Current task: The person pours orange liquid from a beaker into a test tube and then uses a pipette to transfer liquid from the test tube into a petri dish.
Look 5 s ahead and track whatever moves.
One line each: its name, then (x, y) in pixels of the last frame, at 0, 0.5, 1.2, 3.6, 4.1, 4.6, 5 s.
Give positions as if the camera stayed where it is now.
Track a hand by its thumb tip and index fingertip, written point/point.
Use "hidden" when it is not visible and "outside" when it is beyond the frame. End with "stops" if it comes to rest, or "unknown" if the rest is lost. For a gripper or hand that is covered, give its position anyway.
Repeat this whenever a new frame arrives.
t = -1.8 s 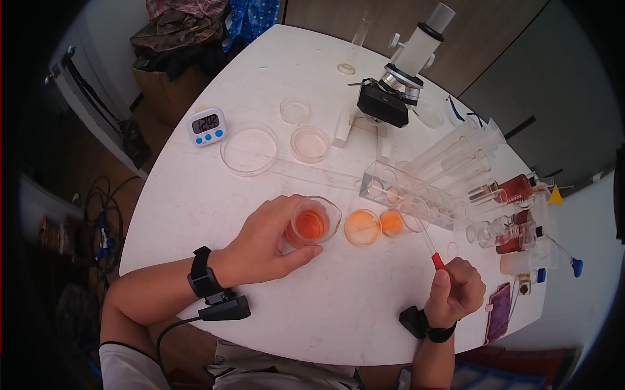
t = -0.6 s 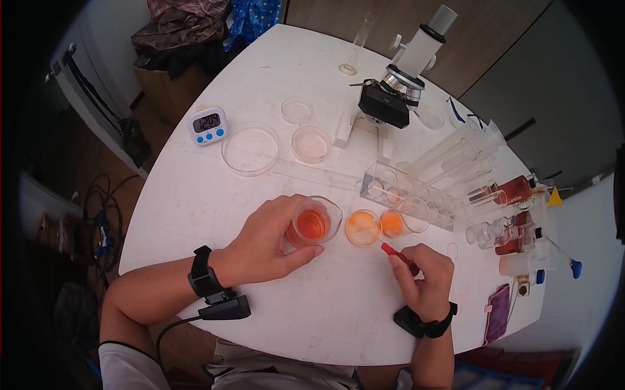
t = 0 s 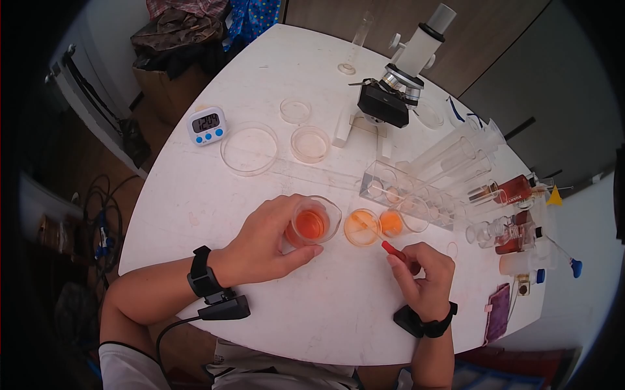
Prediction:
glass dropper pipette with red bulb: (380, 241) (378, 243) (377, 244) hidden (440, 239) stops

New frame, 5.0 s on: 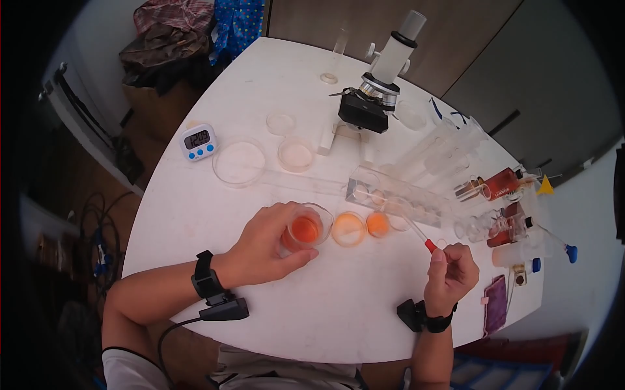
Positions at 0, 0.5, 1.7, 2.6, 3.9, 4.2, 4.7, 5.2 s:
glass dropper pipette with red bulb: (423, 237) (421, 236) (422, 238) (425, 238) (376, 241) stops
left hand: (311, 254)/(312, 220) (317, 252)/(320, 214) (315, 257)/(320, 215) (310, 256)/(316, 219) (255, 224)/(263, 232) (269, 220)/(279, 206) (263, 217)/(275, 219) (260, 220)/(266, 222)
right hand: (434, 250)/(438, 259) (433, 249)/(437, 259) (433, 250)/(439, 259) (434, 254)/(437, 262) (390, 254)/(398, 257) (389, 252)/(397, 253) stops

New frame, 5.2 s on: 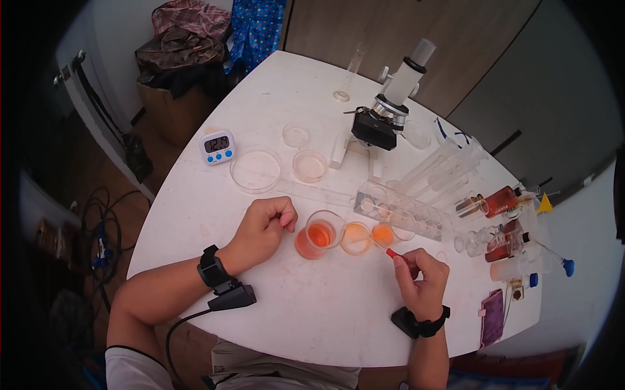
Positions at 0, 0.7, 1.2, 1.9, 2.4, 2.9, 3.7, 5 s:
glass dropper pipette with red bulb: (384, 248) (382, 246) (379, 247) (375, 249) (373, 250) (372, 251) (373, 252) (382, 251)
left hand: (274, 225)/(281, 227) (285, 230)/(293, 232) unknown
right hand: (398, 258)/(402, 264) (395, 257)/(399, 264) (391, 258)/(396, 264) (387, 261)/(393, 264) (384, 265)/(391, 265) (384, 267)/(392, 265) (388, 266)/(395, 260) (396, 266)/(404, 265)

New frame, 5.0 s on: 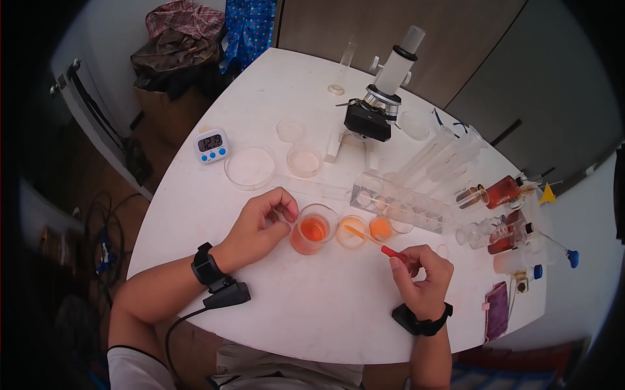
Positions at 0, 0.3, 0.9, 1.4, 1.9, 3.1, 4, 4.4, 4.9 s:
glass dropper pipette with red bulb: (378, 245) (406, 240) (417, 237) (425, 239) (423, 236) (385, 250) (379, 247) (377, 243) (372, 243)
left hand: (283, 228)/(292, 218) (292, 248)/(314, 213) (307, 255)/(320, 220) (308, 255)/(319, 221) unknown
right hand: (393, 259)/(402, 259) (420, 256)/(426, 258) (431, 249)/(435, 257) (435, 252)/(438, 263) (434, 248)/(437, 261) (396, 266)/(406, 266) (389, 261)/(398, 269) (387, 259)/(395, 265) (383, 259)/(390, 261)

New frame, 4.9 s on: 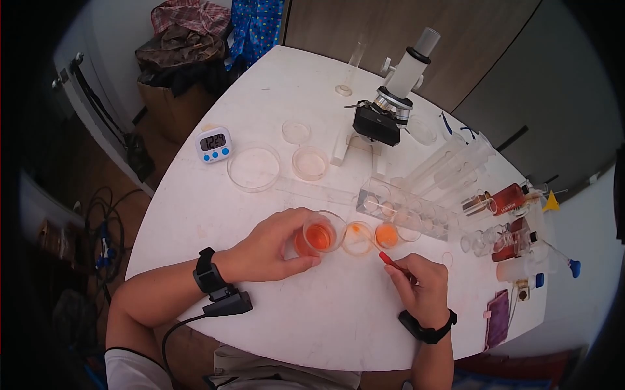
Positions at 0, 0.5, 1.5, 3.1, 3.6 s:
right hand: (389, 268)/(396, 270) (385, 269)/(394, 269) (383, 273)/(395, 270) (397, 270)/(405, 258) (406, 266)/(413, 257)

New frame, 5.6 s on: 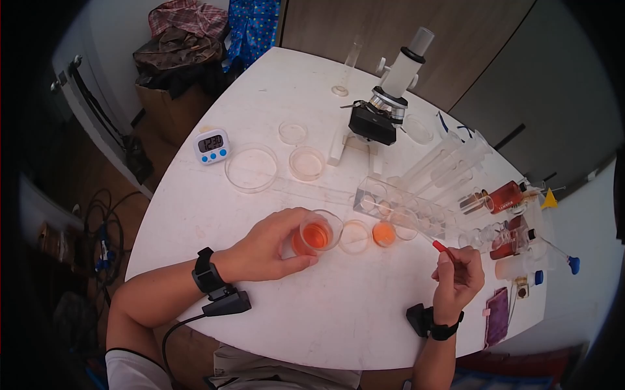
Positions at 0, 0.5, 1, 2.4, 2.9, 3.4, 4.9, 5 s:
glass dropper pipette with red bulb: (431, 241) (436, 244) (382, 251) (384, 247) (381, 245) (375, 246) (380, 246) (380, 245)
right hand: (445, 255)/(446, 256) (445, 261)/(455, 255) (396, 267)/(405, 259) (397, 262)/(403, 265) (394, 258)/(399, 262) (388, 262)/(396, 259) (397, 264)/(402, 250) (396, 263)/(402, 250)

